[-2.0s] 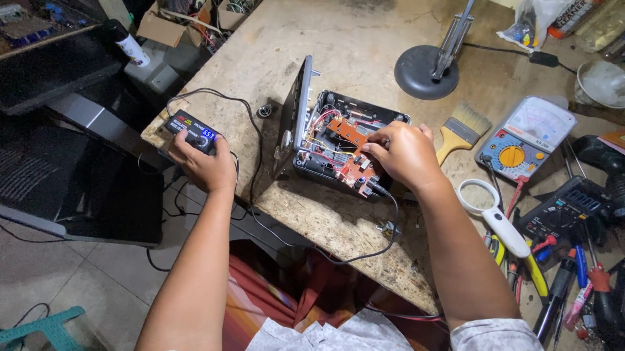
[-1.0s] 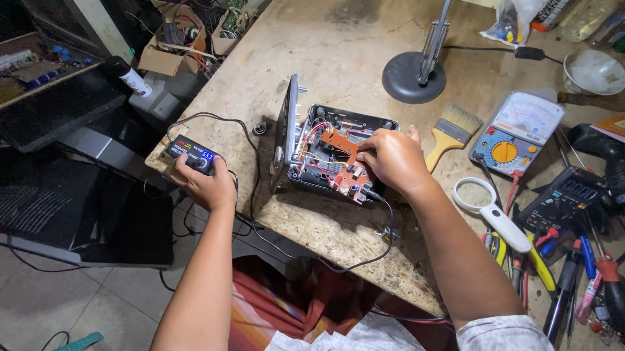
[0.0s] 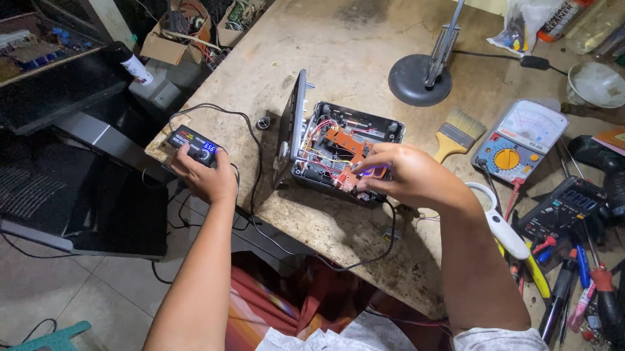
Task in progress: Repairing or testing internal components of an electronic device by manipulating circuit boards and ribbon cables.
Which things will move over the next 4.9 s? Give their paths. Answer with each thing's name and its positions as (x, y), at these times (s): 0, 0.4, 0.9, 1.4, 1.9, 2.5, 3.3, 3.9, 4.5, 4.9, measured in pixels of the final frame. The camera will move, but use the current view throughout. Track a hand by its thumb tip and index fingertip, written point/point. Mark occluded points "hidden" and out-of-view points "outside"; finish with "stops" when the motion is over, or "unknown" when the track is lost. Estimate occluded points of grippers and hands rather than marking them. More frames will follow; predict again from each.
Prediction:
right hand: (357, 181)/(355, 177) (355, 191)/(351, 189) (353, 196)/(351, 190) (356, 193)/(354, 192) (358, 196)/(351, 191) (357, 192)/(348, 188) (355, 198)/(350, 189) (359, 191)/(358, 189) stops

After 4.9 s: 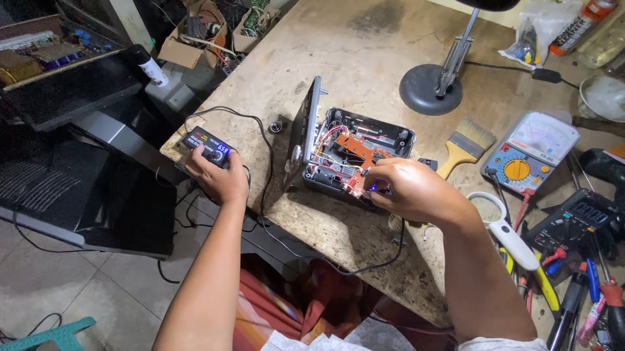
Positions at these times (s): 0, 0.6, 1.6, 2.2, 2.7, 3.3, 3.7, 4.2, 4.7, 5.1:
right hand: (369, 197)/(369, 192) (378, 171)/(381, 170) (378, 165)/(371, 156) (378, 166)/(371, 161) (380, 166)/(371, 161) (374, 166)/(370, 161) (376, 164)/(372, 158) stops

